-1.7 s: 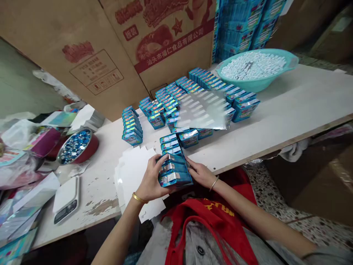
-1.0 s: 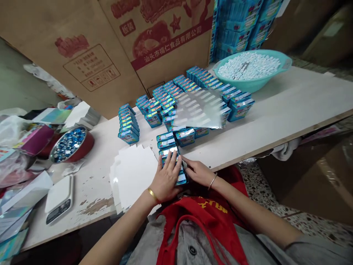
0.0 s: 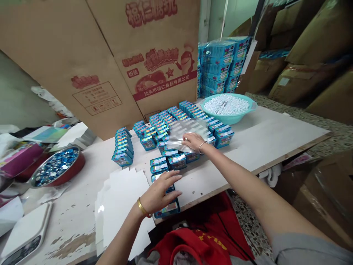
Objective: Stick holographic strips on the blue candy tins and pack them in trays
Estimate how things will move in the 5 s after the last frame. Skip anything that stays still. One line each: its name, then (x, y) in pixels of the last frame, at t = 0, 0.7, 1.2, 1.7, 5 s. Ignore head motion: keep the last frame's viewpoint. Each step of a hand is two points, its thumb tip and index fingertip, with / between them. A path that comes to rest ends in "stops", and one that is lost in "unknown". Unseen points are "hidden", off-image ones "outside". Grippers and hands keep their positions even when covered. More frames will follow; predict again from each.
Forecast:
tray of blue candy tins: (164, 186) (164, 186) (164, 186) (164, 186) outside
clear plastic bag: (188, 135) (191, 131) (201, 127) (204, 137) (122, 213)
left hand: (180, 193)/(184, 178) (189, 137)/(182, 138) (208, 129)/(203, 133) (224, 147)/(225, 154) (121, 264)/(126, 248)
right hand: (182, 142)/(183, 142) (187, 124)/(188, 129) (203, 134)/(204, 123) (228, 144)/(219, 132) (132, 208)/(124, 208)

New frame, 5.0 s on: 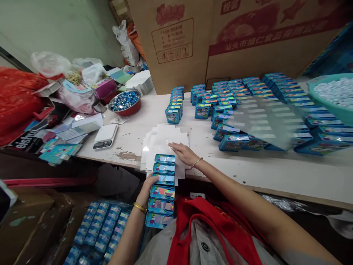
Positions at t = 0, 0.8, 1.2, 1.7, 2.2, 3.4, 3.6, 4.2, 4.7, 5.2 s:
tray of blue candy tins: (162, 190) (159, 195) (163, 190) (167, 184) (170, 169) stops
clear plastic bag: (167, 147) (168, 149) (169, 147) (171, 144) (171, 141) (173, 134) (172, 130) (165, 127) (165, 130) (169, 141)
left hand: (160, 176)/(161, 171) (156, 180)/(160, 173) (163, 176)/(167, 172) (169, 170)/(173, 167) (166, 156)/(165, 155) (162, 140)/(162, 144) (161, 138)/(159, 143) (158, 142)/(158, 147) (158, 145)/(159, 149) (158, 150)/(156, 156)
right hand: (172, 150)/(165, 146) (172, 160)/(167, 158) (174, 157)/(167, 154) (173, 150)/(166, 150) (177, 141)/(170, 140) (184, 143)/(183, 146) (183, 143)/(183, 147) (179, 145)/(177, 150) (178, 147)/(177, 152) (181, 155)/(181, 161)

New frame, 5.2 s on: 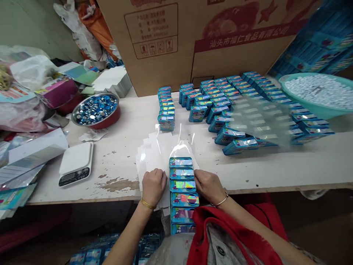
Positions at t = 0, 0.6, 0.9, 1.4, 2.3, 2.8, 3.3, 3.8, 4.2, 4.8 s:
tray of blue candy tins: (184, 196) (180, 210) (181, 216) (191, 184) (187, 181) (108, 148) (110, 143) (117, 141) stops
clear plastic bag: (176, 158) (176, 201) (181, 216) (190, 184) (186, 181) (108, 148) (111, 144) (119, 143) stops
white and blue cardboard tray blank: (170, 162) (170, 162) (170, 162) (170, 162) (170, 162) (170, 162) (170, 162) (174, 172) (175, 169) (190, 171)
left hand: (163, 172)/(162, 181) (179, 249)/(174, 252) (200, 264)/outside (159, 191)/(151, 183) (159, 189)/(156, 184) (82, 154)/(83, 158) unknown
right hand: (195, 173)/(196, 181) (205, 228)/(217, 233) (216, 228)/(228, 233) (231, 180)/(229, 186) (220, 172)/(222, 178) (129, 130)/(140, 137) (130, 132)/(136, 136) (200, 196)/(193, 181) (208, 204)/(198, 180) (221, 187)/(223, 192)

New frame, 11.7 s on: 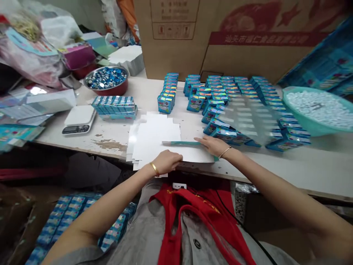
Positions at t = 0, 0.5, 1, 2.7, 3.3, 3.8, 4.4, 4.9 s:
white and blue cardboard tray blank: (189, 151) (193, 149) (193, 150) (193, 148) (193, 155) (184, 143) (184, 144) (186, 141)
left hand: (180, 163)/(179, 162) (182, 154)/(184, 151) (181, 160)/(182, 159) (186, 156)/(185, 159) (196, 143)/(191, 126) (177, 134)/(176, 125) (170, 159)/(180, 157) (184, 157)/(180, 158)
right hand: (202, 143)/(194, 138) (199, 161)/(196, 149) (201, 159)/(200, 159) (200, 159)/(206, 147) (206, 149)/(212, 138) (197, 144)/(200, 132) (190, 163)/(188, 156) (191, 156)/(191, 157)

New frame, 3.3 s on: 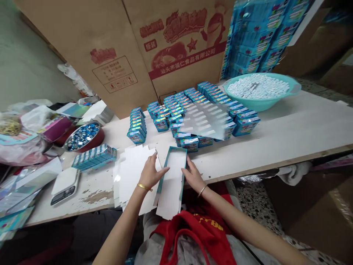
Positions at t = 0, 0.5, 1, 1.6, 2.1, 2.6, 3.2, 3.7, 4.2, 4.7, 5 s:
white and blue cardboard tray blank: (172, 179) (163, 169) (163, 170) (163, 167) (165, 166) (163, 162) (164, 161) (164, 163) (171, 170) stops
left hand: (168, 167)/(160, 153) (154, 163)/(151, 155) (154, 191)/(163, 184) (165, 184)/(164, 186) (169, 181)/(169, 184) (167, 177)/(163, 163) (169, 181)/(170, 184) (173, 181)/(173, 178) (175, 164)/(175, 164) (175, 166)/(172, 166) (174, 165)/(171, 167)
right hand: (183, 167)/(186, 153) (172, 167)/(172, 154) (174, 187)/(171, 180) (171, 181)/(173, 180) (182, 192)/(172, 181) (173, 180)/(169, 173) (172, 182)/(171, 180) (176, 168)/(174, 164) (182, 169)/(181, 167) (181, 171)/(180, 170) unknown

